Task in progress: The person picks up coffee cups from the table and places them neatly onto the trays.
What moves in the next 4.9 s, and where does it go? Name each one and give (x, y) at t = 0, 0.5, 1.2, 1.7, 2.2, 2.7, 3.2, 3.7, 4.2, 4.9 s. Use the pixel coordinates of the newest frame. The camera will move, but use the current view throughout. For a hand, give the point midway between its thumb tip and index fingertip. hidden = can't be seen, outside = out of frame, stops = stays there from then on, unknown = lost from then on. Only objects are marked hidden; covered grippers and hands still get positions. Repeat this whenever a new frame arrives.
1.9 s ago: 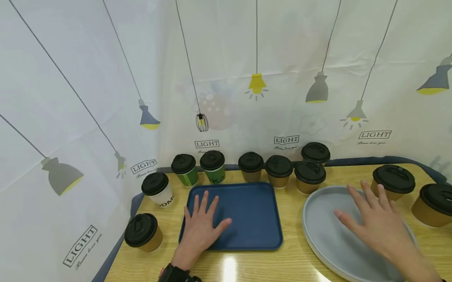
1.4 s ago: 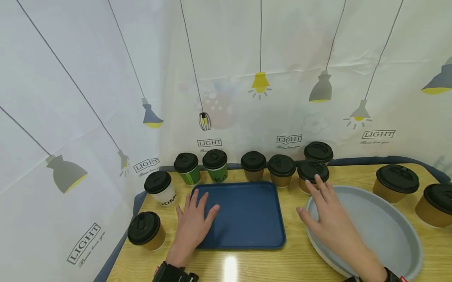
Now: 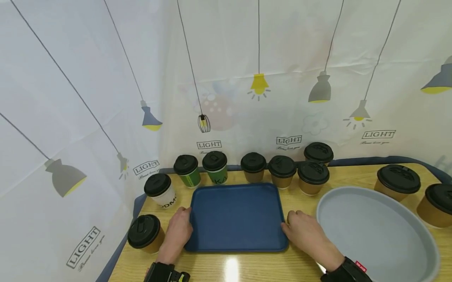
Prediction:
blue rectangular tray: (237, 217) (246, 223) (251, 225) stops
brown lidded paper cup: (282, 171) (282, 171) (282, 171) (282, 171) (282, 171) (282, 171) (282, 171) (281, 167) (281, 168) (280, 188)
left hand: (191, 211) (200, 214) (204, 215) stops
right hand: (284, 221) (295, 227) (300, 228) (307, 181) (282, 163) (272, 158) (270, 164) (272, 159) (271, 161) (270, 180)

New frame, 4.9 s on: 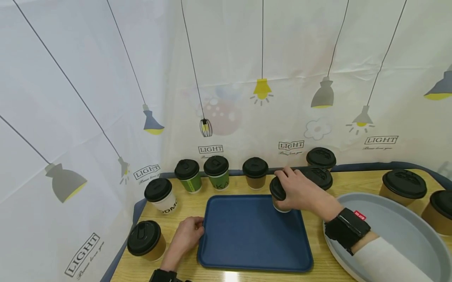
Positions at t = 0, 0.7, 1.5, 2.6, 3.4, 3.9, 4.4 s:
left hand: (206, 220) (206, 220) (206, 221) (231, 191) (250, 167) (255, 166) (250, 164)
right hand: (273, 185) (270, 188) (303, 224) unknown

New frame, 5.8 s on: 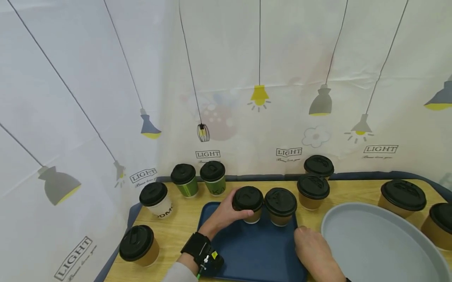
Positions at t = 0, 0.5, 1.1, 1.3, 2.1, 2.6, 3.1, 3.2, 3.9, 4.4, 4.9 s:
dark green lidded paper cup: (214, 178) (214, 178) (214, 178) (214, 178) (214, 178) (214, 177) (214, 177) (214, 177) (212, 184) (213, 187) (215, 195)
left hand: (250, 195) (250, 197) (246, 195) (236, 188) (212, 181) (214, 176) (215, 174) (215, 174) (214, 179) (215, 183) (218, 189)

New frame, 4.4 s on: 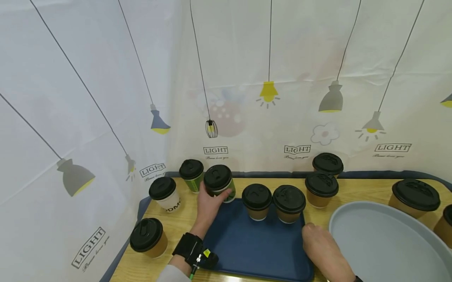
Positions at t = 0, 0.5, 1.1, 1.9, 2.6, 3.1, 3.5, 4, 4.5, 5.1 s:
dark green lidded paper cup: (220, 183) (223, 190) (227, 197) (230, 191) stops
left hand: (223, 180) (225, 186) (230, 195) (215, 201) (211, 211) (212, 209) (212, 208) (205, 196) (195, 176) (194, 173)

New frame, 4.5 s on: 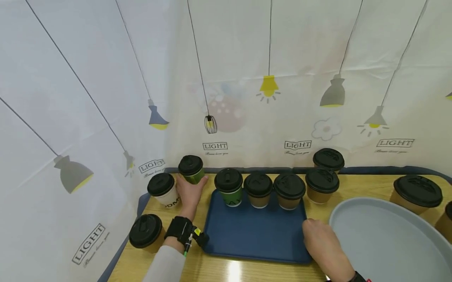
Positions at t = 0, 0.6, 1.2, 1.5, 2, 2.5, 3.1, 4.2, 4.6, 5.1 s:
light green lidded paper cup: (192, 171) (192, 172) (191, 171) (188, 167) (186, 162) (195, 159) (232, 180) (283, 216) (284, 219) (285, 221)
left hand: (194, 172) (194, 169) (195, 168) (193, 165) (190, 159) (202, 157) (239, 178) (285, 211) stops

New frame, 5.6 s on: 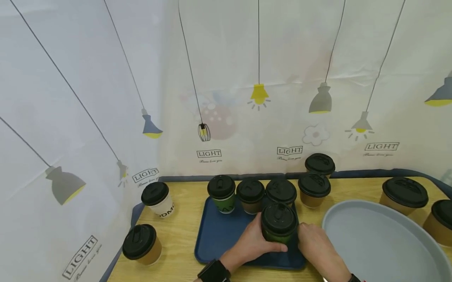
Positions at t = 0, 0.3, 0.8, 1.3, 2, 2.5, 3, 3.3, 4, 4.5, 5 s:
white lidded cup with lettering: (158, 200) (158, 200) (158, 200) (158, 200) (158, 200) (158, 200) (158, 199) (161, 197) (170, 186) (183, 190) (208, 198)
left hand: (278, 220) (260, 220) (212, 201) (181, 197) (165, 187) (159, 190) (161, 193) (166, 191) (176, 182) (190, 186) (213, 194)

